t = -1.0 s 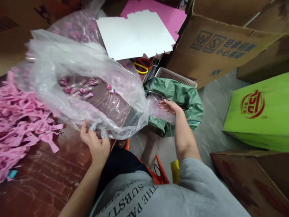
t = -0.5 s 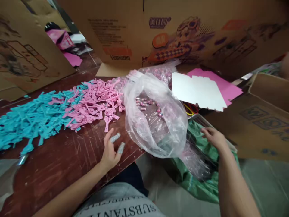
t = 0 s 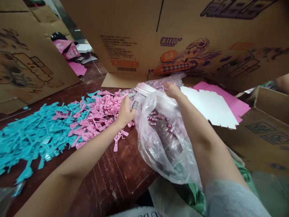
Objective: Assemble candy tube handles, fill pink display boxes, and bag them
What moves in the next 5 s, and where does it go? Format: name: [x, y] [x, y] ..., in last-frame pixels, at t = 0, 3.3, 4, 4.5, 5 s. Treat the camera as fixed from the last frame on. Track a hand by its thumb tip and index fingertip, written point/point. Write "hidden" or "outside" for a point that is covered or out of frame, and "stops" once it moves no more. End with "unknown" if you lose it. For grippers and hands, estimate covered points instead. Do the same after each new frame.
clear bag full of pink candy tubes: [166, 86] [150, 107] [154, 109] [152, 109] [150, 104]
stack of clear packaging bags: [144, 91] [88, 169] stops
left hand: [137, 106]/[135, 100] [147, 77]/[144, 76] [139, 89]/[139, 86] [125, 99]/[125, 98] [133, 66]/[134, 68]
right hand: [159, 96]/[161, 86] [162, 122]/[163, 124] [166, 118]/[167, 121] [165, 117]/[166, 119] [182, 96]/[181, 100]

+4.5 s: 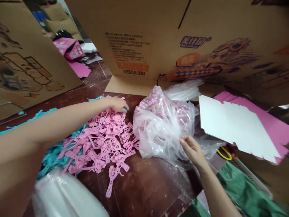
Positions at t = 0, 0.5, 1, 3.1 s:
clear bag full of pink candy tubes: [163, 124] [161, 121] [152, 124] [152, 124]
left hand: [130, 109]/[131, 107] [143, 70]/[145, 72] [139, 49]/[136, 43] outside
right hand: [181, 139]/[181, 140] [215, 120]/[210, 122] [209, 55]/[192, 64] outside/[104, 192]

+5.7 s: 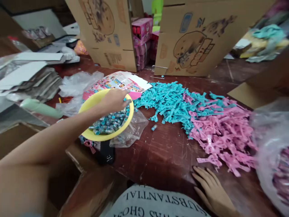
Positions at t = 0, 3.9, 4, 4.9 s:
pink printed display box: [116, 83] [184, 172] [177, 168] [185, 181]
left hand: [129, 101]/[127, 95] [143, 153]/[140, 144] unknown
right hand: [194, 186]/[190, 174] [201, 172]/[195, 166] [197, 167]/[193, 163] [191, 166]/[197, 166]

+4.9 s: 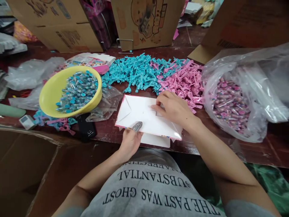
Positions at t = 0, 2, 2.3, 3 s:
pink printed display box: [148, 118] [150, 100] [156, 97] [157, 110]
right hand: [151, 105]/[158, 106] [174, 96]/[172, 99] [181, 125]/[181, 120] [159, 114]/[160, 112]

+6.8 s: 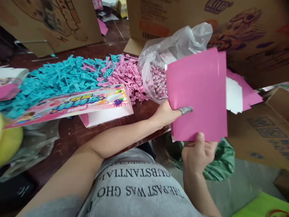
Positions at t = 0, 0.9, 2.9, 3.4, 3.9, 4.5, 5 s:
pink cardboard insert sheet: [197, 96] [102, 134] [108, 134] [105, 135] [100, 135] [101, 125] [100, 127]
left hand: [188, 107]/[183, 101] [63, 138]/[66, 128] [121, 132]/[123, 130] [101, 110]/[114, 126] [95, 110]/[105, 130] [97, 106]/[108, 125] [102, 115]/[103, 118]
right hand: [208, 132]/[223, 124] [123, 128]/[122, 126] unknown

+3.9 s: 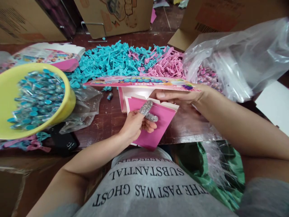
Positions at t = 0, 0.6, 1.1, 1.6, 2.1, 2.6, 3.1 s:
pink cardboard insert sheet: [151, 122] [152, 113] [153, 115] [152, 119] [149, 121] [152, 120] [133, 128]
left hand: [151, 97]/[152, 119] [152, 93]/[154, 114] [154, 104]/[151, 106] [152, 108]/[150, 109] [155, 112]/[153, 113] [137, 120]/[137, 114] [118, 114]/[116, 108]
right hand: [153, 97]/[151, 103] [155, 98]/[149, 100] [159, 100]/[146, 100] [155, 105]/[143, 100] [153, 106]/[155, 113] [163, 105]/[163, 104] [166, 128]/[166, 116]

